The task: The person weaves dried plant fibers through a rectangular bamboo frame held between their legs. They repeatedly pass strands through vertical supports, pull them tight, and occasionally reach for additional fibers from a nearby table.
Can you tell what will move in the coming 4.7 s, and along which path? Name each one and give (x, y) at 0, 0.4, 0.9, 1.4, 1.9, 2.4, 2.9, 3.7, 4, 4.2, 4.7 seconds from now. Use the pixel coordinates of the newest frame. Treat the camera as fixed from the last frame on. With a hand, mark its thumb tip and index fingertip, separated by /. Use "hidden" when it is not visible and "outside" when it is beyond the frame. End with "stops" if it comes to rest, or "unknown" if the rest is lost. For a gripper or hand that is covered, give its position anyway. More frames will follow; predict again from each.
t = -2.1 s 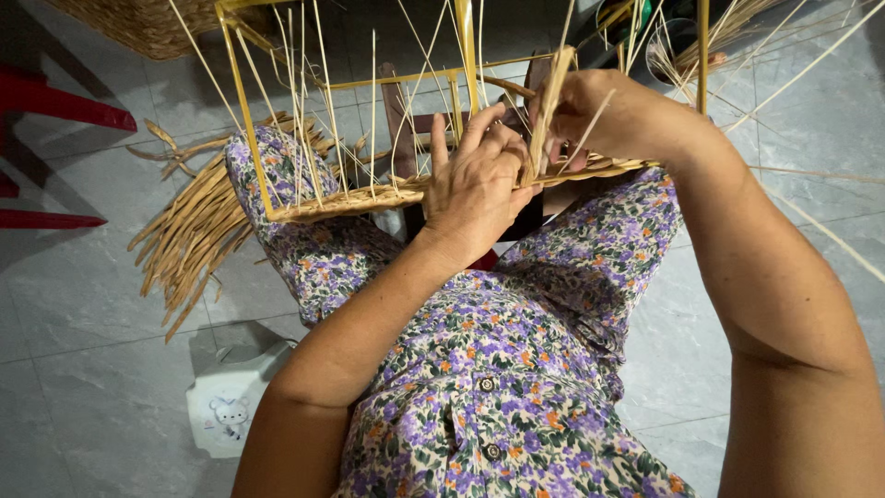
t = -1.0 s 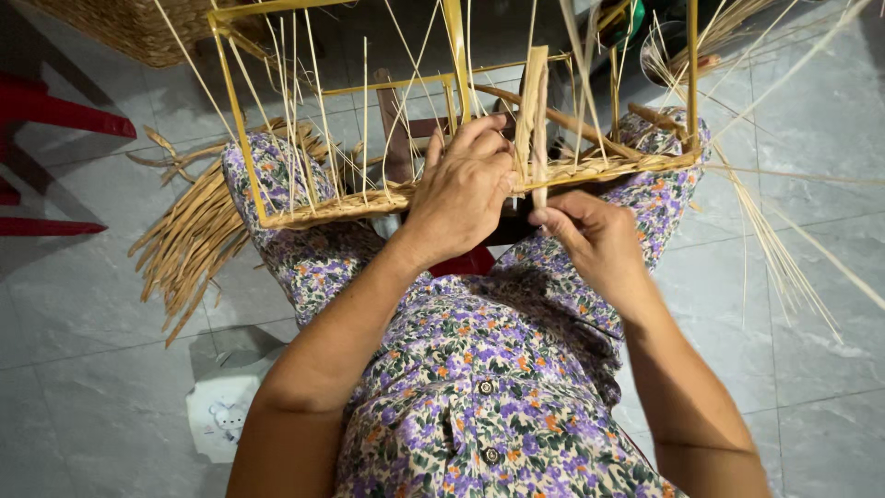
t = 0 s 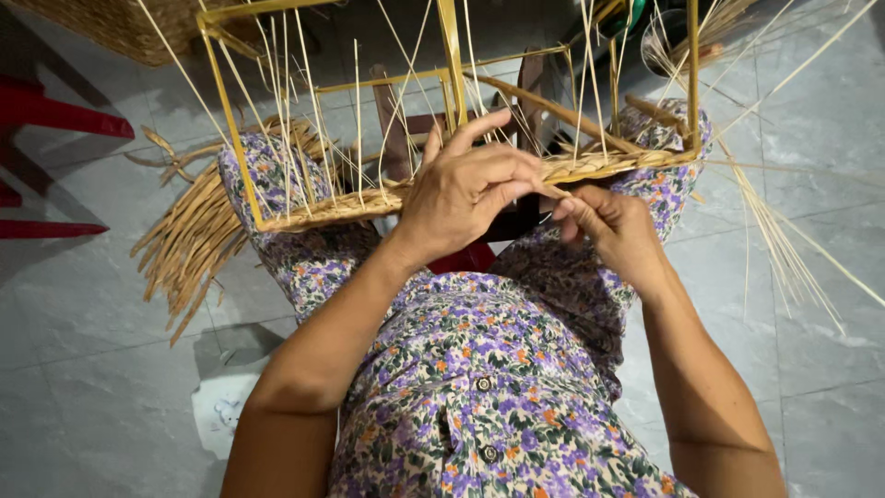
flat dried fiber strand: (581, 214) (567, 290) (572, 104) (591, 55) (562, 78) (554, 103) (546, 102) (550, 126) (561, 116) (556, 118) (579, 304)
left hand: (525, 190)/(528, 192) (515, 166)/(521, 179) (528, 184)/(517, 173) (541, 142)/(514, 164) (533, 206)/(518, 152) (532, 202)/(513, 173) (530, 201)/(517, 152) (531, 191)/(516, 174) (536, 180)/(518, 182) (533, 175)/(515, 179) (539, 180)/(516, 181)
right hand: (568, 207)/(563, 221) (536, 228)/(520, 253) (606, 159)/(567, 119) (669, 190)/(637, 233) (588, 4)/outside (552, 61)/(544, 73) (539, 80)/(529, 87) (542, 165)/(532, 153) (604, 191)/(593, 195) (539, 198)/(526, 219) (601, 234)/(584, 233)

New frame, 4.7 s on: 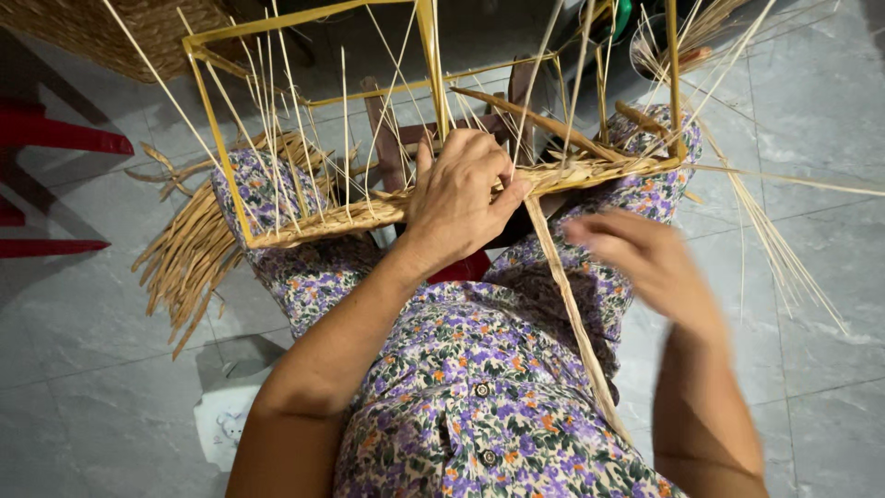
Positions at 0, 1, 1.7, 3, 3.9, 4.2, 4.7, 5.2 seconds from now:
flat dried fiber strand: (573, 311) (522, 64) (572, 90) (536, 134) (539, 141) (540, 139) (626, 274) (568, 204)
left hand: (529, 188)/(506, 189) (527, 160)/(503, 182) (545, 235)/(525, 206) (531, 197)/(514, 157) (520, 187)/(518, 174) (519, 177)/(511, 185) (529, 178)/(518, 176) (534, 192)/(541, 171)
right hand: (591, 241)/(576, 240) (550, 141)/(519, 127) (582, 36)/(578, 43) (545, 137)/(525, 125) (553, 164)/(537, 153) (579, 203)/(578, 195) (733, 367)/(720, 378) (567, 205)/(557, 217)

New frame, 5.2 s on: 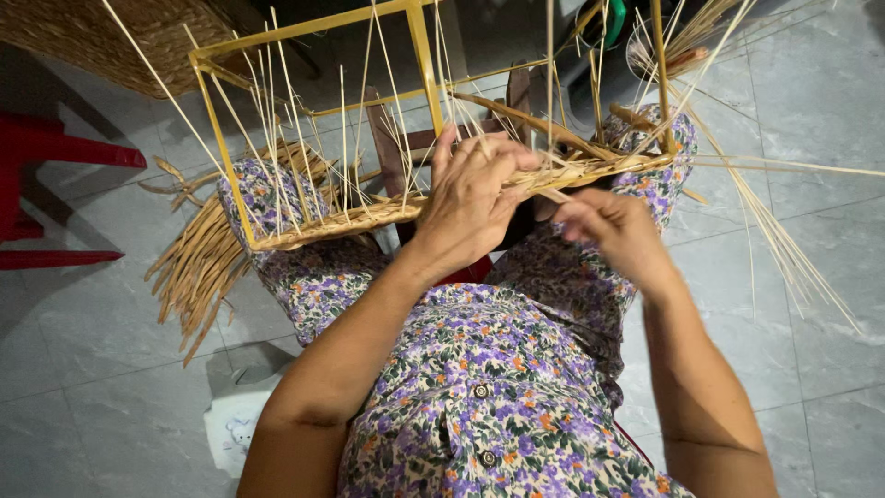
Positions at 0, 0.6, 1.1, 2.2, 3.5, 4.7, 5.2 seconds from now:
flat dried fiber strand: (567, 205) (503, 248) (567, 49) (541, 133) (540, 140) (573, 253) (540, 148)
left hand: (532, 193)/(538, 172) (535, 196)/(529, 188) (537, 168)/(524, 173) (529, 200)/(518, 182) (531, 191)/(520, 178) (539, 210)/(542, 181) (539, 198)/(536, 180)
right hand: (566, 206)/(558, 218) (577, 201)/(566, 207) (578, 207)/(568, 196) (547, 118)/(524, 106) (536, 169)/(526, 156) (619, 325)/(609, 333) (543, 188)/(539, 167)

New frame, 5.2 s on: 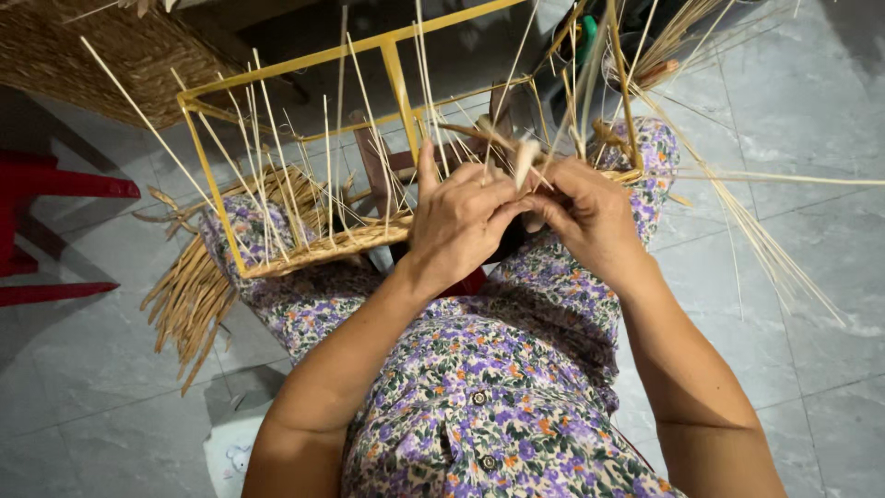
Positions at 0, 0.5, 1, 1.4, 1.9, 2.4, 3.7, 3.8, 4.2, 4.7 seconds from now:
flat dried fiber strand: (526, 163) (534, 90) (510, 86) (535, 141) (550, 151) (543, 158) (597, 268) (598, 253) (575, 215) (557, 260)
left hand: (528, 210)/(524, 193) (516, 188)/(505, 215) (525, 184)/(523, 197) (545, 292)/(520, 273) (538, 219)/(528, 202) (532, 219)/(515, 191) (524, 198)/(515, 173) (523, 196)/(515, 173) (527, 217)/(541, 194) (535, 232)/(531, 200)
right hand: (531, 200)/(526, 181) (556, 229)/(530, 226) (550, 163)/(519, 139) (552, 101)/(535, 91) (555, 157)/(544, 161) (551, 159)/(536, 158) (650, 327)/(650, 348) (650, 303)/(634, 304) (582, 221)/(573, 231) (560, 249)/(542, 266)

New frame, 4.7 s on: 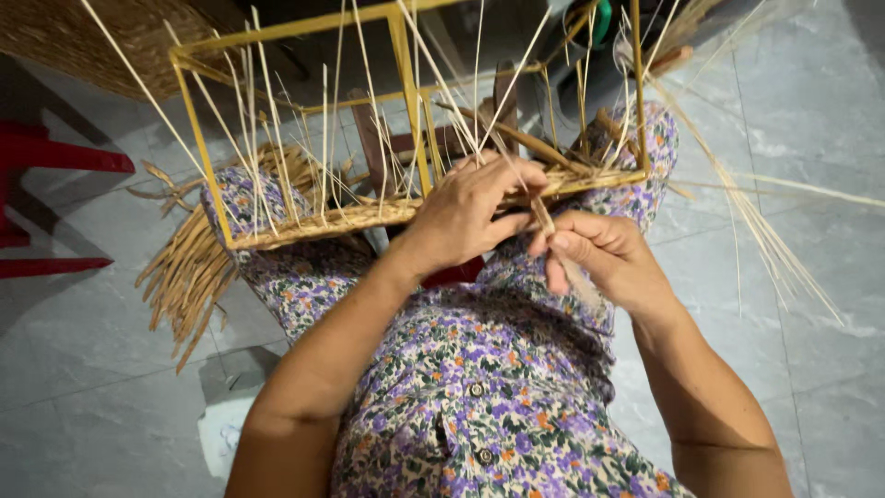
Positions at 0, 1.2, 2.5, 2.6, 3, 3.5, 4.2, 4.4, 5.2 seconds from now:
flat dried fiber strand: (557, 249) (547, 155) (560, 150) (559, 155) (561, 157) (562, 156) (554, 175) (599, 231) (542, 110)
left hand: (536, 219)/(534, 187) (538, 206)/(522, 174) (541, 206)/(529, 184) (535, 208)/(527, 182) (532, 207)/(524, 182) (543, 188)/(533, 185) (549, 187)/(535, 185) stops
right hand: (561, 238)/(542, 255) (558, 133)/(537, 128) (572, 154)/(547, 138) (563, 156)/(545, 146) (566, 169)/(548, 149) (562, 160)/(542, 139) (543, 213)/(529, 235) (652, 270)/(642, 313) (596, 152)/(565, 132)

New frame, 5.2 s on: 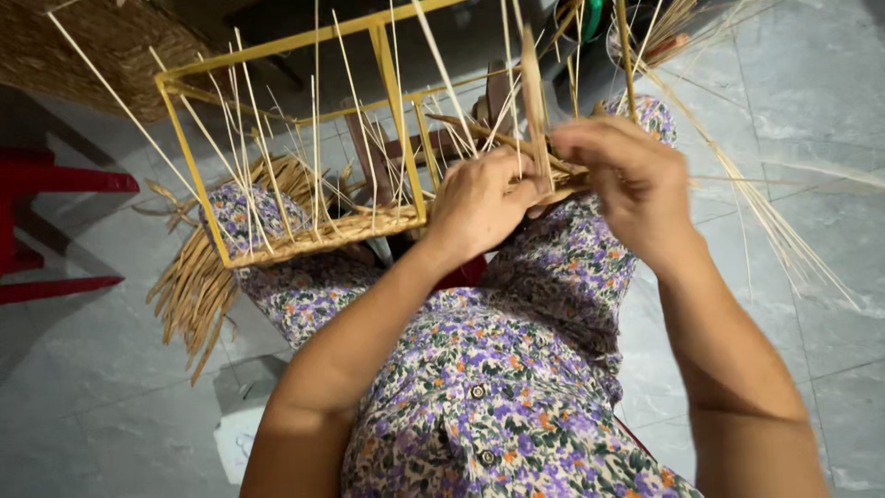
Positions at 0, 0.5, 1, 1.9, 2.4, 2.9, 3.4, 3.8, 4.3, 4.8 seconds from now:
flat dried fiber strand: (535, 111) (522, 114) (544, 130) (564, 155) (559, 153) (556, 158) (561, 175) (566, 184) (597, 242) (553, 234)
left hand: (546, 184)/(538, 179) (530, 174)/(525, 174) (551, 158)/(544, 170) (554, 199)/(540, 189) (551, 202)/(541, 159) (552, 198)/(537, 161) (536, 197)/(527, 191) (542, 201)/(540, 190) (553, 183)/(545, 170) (542, 211)/(549, 195)
right hand: (591, 152)/(559, 135) (573, 175)/(555, 160) (567, 146)/(547, 120) (576, 153)/(559, 132) (566, 143)/(560, 132) (566, 143)/(569, 128) (571, 172)/(563, 151) (593, 214)/(610, 206) (638, 285)/(632, 313) (564, 266)/(552, 293)

